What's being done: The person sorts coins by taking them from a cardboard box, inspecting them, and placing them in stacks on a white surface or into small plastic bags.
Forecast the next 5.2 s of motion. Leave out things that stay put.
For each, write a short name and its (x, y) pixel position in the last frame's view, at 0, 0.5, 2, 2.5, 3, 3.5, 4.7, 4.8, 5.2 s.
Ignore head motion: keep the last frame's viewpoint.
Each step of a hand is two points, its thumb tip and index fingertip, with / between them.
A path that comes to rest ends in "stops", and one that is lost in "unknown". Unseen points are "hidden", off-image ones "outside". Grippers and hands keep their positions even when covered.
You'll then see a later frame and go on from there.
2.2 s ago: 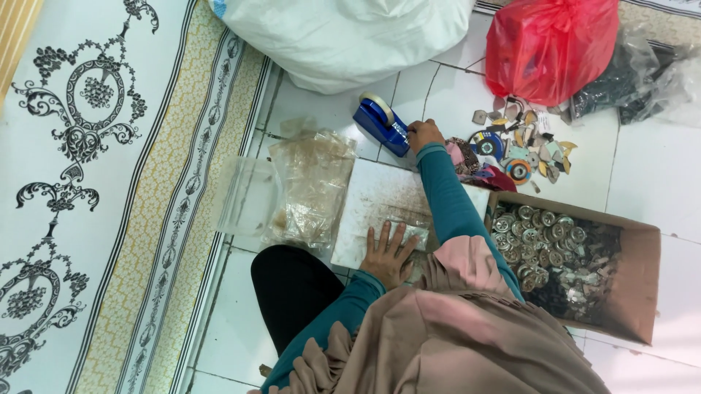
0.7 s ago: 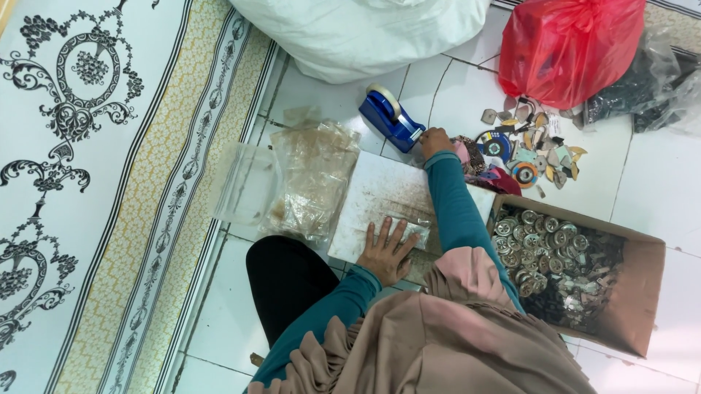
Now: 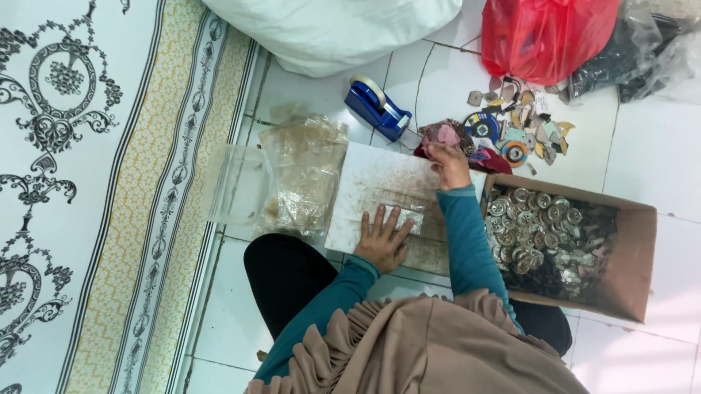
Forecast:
small clear packet of coins: (405, 220) (410, 218) (415, 220) (323, 228) (257, 217) (239, 214) stops
strip of clear tape: (422, 142) (414, 216) hidden hidden hidden hidden hidden hidden hidden
left hand: (404, 246)/(413, 222) (409, 242)/(413, 220) (409, 241)/(408, 215) (312, 223)/(312, 220) (249, 216)/(241, 216) (228, 226)/(214, 217) (506, 250)/(511, 244) (506, 246)/(510, 238) (501, 233)/(504, 206)
right hand: (429, 144)/(428, 145) (410, 215)/(412, 212) (417, 222)/(432, 206) (328, 232)/(334, 208) (273, 213)/(267, 204) (277, 204)/(273, 193) (545, 266)/(544, 257) (543, 259)/(544, 250) (525, 239)/(549, 225)

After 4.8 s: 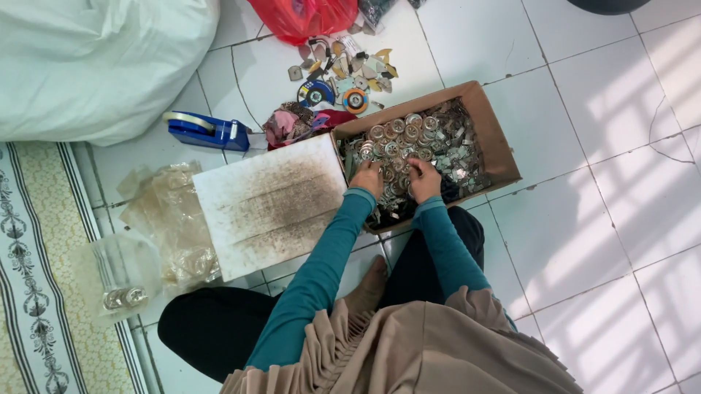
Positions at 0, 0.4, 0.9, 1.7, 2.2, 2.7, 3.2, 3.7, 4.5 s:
red and pink cloth: (307, 124) (307, 124) (307, 124) (304, 111) (301, 114) (307, 113) (298, 183) (300, 222) (289, 245)
left hand: (380, 173)/(381, 164) (376, 165)/(365, 142) (379, 161)/(381, 147) (332, 103)/(331, 103) (328, 113)/(321, 102) (325, 103)/(320, 102) (319, 224)/(316, 219) (293, 248)/(290, 237) (265, 252)/(284, 251)
right hand: (413, 166)/(410, 158) (392, 158)/(402, 135) (395, 156)/(398, 151) (392, 149)/(388, 146) (336, 176)/(333, 155) (312, 208)/(308, 180) (323, 205)/(316, 180) (320, 244)/(310, 235) (279, 308)/(265, 282)

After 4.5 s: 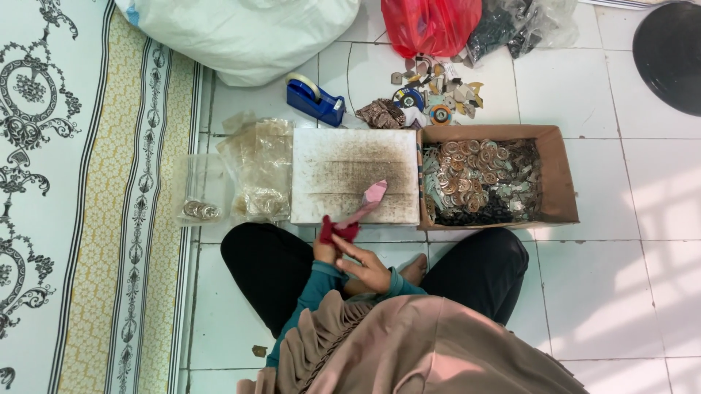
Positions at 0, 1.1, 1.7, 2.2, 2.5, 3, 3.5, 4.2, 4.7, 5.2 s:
red and pink cloth: (348, 221) (358, 223) (371, 208) (364, 205) (358, 203) (369, 216) (369, 214) (361, 227) (362, 235) (368, 240)
left hand: (326, 219)/(339, 226) (342, 223)/(343, 224) (372, 211)/(363, 209) (347, 205)/(357, 215) (348, 182)/(366, 189) (355, 202)/(365, 217) (382, 209)/(384, 222) (370, 211)/(372, 216) (358, 221)/(368, 231) (363, 221)/(372, 237)
right hand: (339, 261)/(334, 236) (355, 246)/(348, 249) (383, 203)/(368, 192) (386, 209)/(368, 198) (429, 209)/(383, 195) (393, 211)/(357, 207) (375, 220)/(376, 197) (376, 237)/(371, 224) (367, 239)/(371, 240) (375, 240)/(372, 243)

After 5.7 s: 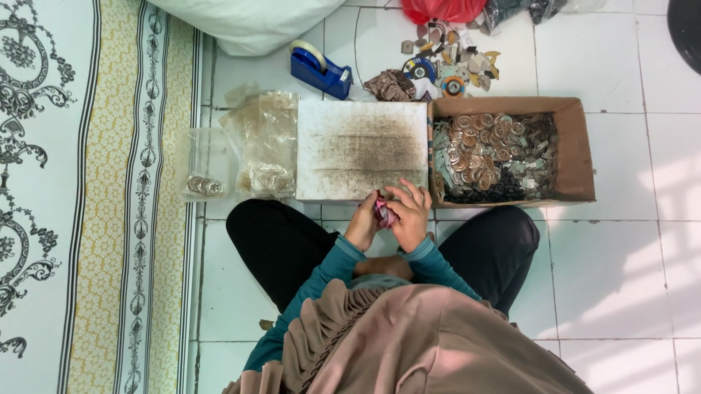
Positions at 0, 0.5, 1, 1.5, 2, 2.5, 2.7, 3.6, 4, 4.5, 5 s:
red and pink cloth: (383, 211) (392, 112) (389, 61) (373, 91) (360, 86) stops
silver coin: hidden hidden hidden hidden hidden hidden (452, 163) (352, 129) (362, 128) (348, 131) (348, 131)
left hand: (378, 187)/(391, 193) (402, 98)/(393, 101) (381, 53)/(381, 54) (364, 77)/(364, 69) (453, 127)/(461, 122) (447, 158)/(451, 153) (452, 155)/(457, 147) (344, 126)/(346, 121) (353, 125)/(353, 114) (450, 150)/(456, 144) (447, 146)/(453, 140)
right hand: (384, 204)/(385, 207) (402, 101)/(408, 104) (407, 56)/(405, 43) (389, 85)/(386, 78) (480, 136)/(479, 130) (464, 156)/(465, 144) (466, 154)/(466, 151) (355, 126)/(357, 119) (369, 122)/(371, 116) (467, 139)/(470, 134) (471, 144)/(473, 145)

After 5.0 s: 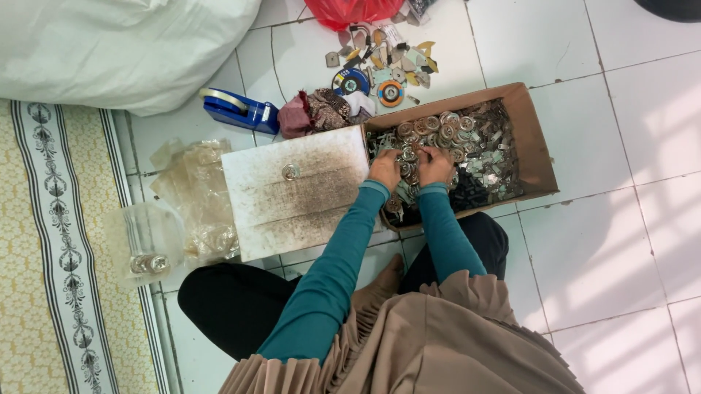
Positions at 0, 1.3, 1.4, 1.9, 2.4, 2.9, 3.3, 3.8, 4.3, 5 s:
copper-toned coin: (409, 155) (295, 177) (294, 178) stops
silver coin: hidden hidden hidden hidden (404, 162) (409, 155) (391, 172) (291, 197) stops
left hand: (396, 160)/(401, 151) (286, 195)/(280, 179) (297, 189)/(293, 173) (397, 174)/(401, 152) (394, 162)/(400, 146) (397, 158)/(402, 145) (382, 173)/(385, 159) (285, 209)/(278, 195) (281, 201)/(274, 190) (384, 203)/(385, 203)
right hand: (421, 150)/(424, 151) (293, 177)/(299, 169) (305, 170)/(306, 164) (424, 158)/(425, 155) (407, 153)/(418, 142) (418, 154)/(419, 147) (395, 173)/(400, 168) (294, 195)/(297, 189) (292, 189)/(296, 184) (399, 198)/(401, 192)

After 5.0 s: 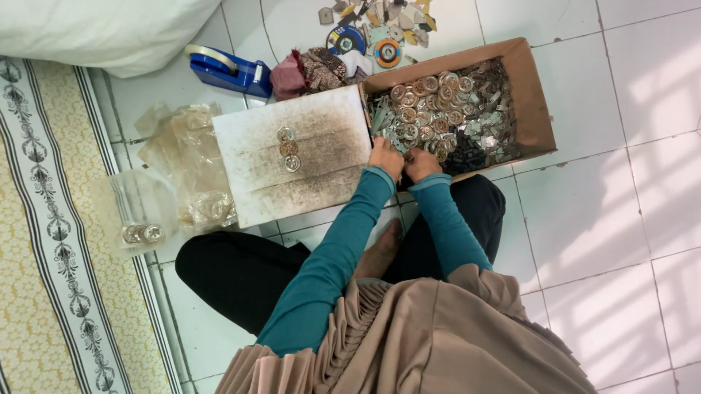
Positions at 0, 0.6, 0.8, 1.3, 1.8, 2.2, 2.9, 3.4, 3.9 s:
copper-toned coin: hidden hidden hidden (375, 150) (286, 174) (285, 172) (292, 172) stops
left hand: (388, 166)/(389, 166) (395, 156)/(393, 156) (397, 151)/(395, 151) (373, 153)/(378, 142) (286, 177)/(282, 170) (282, 173)/(277, 165) (399, 136)/(402, 130) (396, 150)/(397, 147) (397, 146)/(401, 142)
right hand: (403, 160)/(404, 155) (407, 155)/(408, 157) (408, 147)/(406, 148) (380, 151)/(387, 141) (297, 168)/(299, 158) (296, 163)/(300, 157) (407, 132)/(407, 129) (393, 152)/(396, 144) (405, 143)/(405, 141)

